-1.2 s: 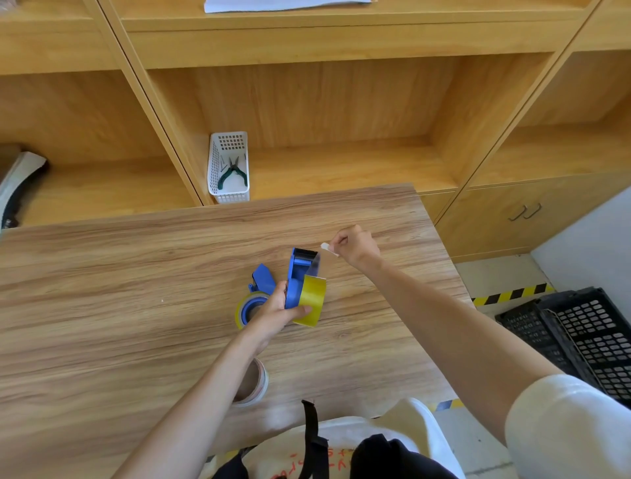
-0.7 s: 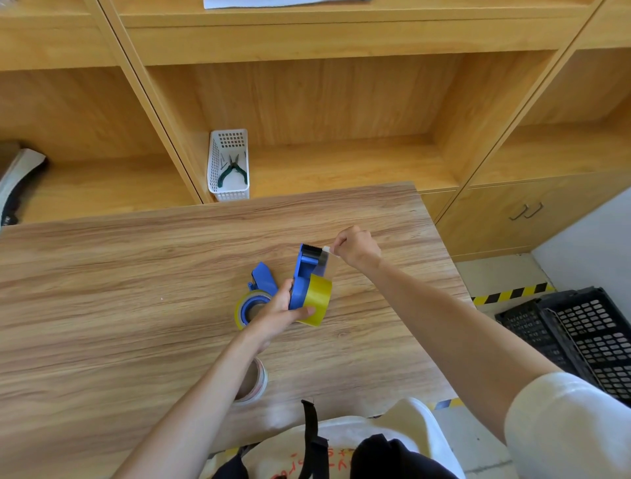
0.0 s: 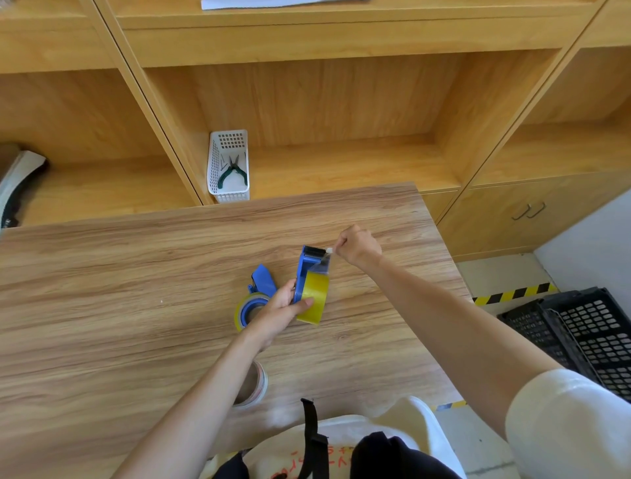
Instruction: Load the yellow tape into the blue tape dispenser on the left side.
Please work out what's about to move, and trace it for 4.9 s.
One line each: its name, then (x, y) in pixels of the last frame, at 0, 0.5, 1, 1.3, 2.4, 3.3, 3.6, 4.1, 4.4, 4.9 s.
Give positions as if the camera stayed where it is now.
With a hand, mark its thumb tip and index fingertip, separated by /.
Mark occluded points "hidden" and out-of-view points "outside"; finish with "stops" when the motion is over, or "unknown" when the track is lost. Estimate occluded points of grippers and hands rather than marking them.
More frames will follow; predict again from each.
blue tape dispenser with yellow tape roll: (313, 284) (309, 285) (303, 289) (300, 288) (315, 283) (311, 284) (312, 284) (316, 282) (321, 284) (318, 273)
left hand: (317, 299)/(309, 279) (306, 288)/(313, 280) (300, 269)/(303, 282) (301, 265)/(300, 281) (314, 288)/(318, 284) (310, 278)/(315, 292) (311, 278)/(314, 293) (309, 273)/(317, 296) (315, 272)/(324, 294) (301, 261)/(312, 267)
right hand: (340, 243)/(338, 245) (337, 245)/(333, 248) (333, 251)/(332, 254) (334, 251)/(333, 249) (334, 226)/(334, 231) (334, 229)/(330, 234) (336, 251)/(335, 249) (330, 256)/(331, 259) (335, 256)/(323, 262) (317, 250)/(313, 252)

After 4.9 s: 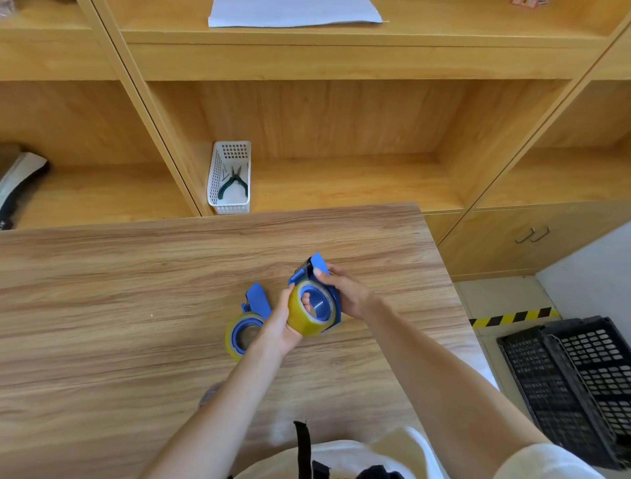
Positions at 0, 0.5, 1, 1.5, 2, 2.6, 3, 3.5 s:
blue tape dispenser with yellow tape roll: (314, 297) (314, 292) (314, 293) (313, 311) (302, 316) (304, 317) stops
left hand: (297, 284)/(307, 292) (288, 275)/(288, 285) (288, 276)/(289, 285) (306, 317)/(293, 299) (303, 346)/(286, 315) (298, 361)/(286, 317) (300, 356)/(289, 313) (292, 333)/(282, 291)
right hand: (314, 273)/(310, 274) (308, 278)/(314, 262) (307, 280)/(314, 263) (310, 295)/(320, 272) (301, 302)/(313, 279) (301, 306)/(310, 284) (301, 307)/(310, 284) (301, 302)/(310, 284)

